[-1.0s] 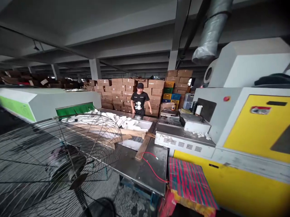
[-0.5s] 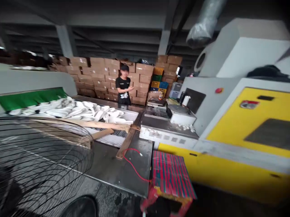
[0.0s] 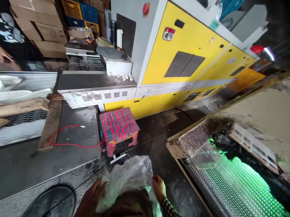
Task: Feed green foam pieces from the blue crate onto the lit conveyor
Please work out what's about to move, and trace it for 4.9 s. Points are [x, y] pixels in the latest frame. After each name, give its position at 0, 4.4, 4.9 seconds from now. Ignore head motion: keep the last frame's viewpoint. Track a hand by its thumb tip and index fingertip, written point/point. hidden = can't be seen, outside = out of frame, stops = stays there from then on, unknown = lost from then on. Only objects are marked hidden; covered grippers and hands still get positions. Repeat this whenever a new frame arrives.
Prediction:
clear plastic bag: [131, 178] [229, 89] [236, 92]
left hand: [107, 182]/[106, 182] [231, 87]/[228, 88] unknown
right hand: [154, 178]/[152, 178] [229, 91]/[228, 92] [237, 92]/[236, 93]

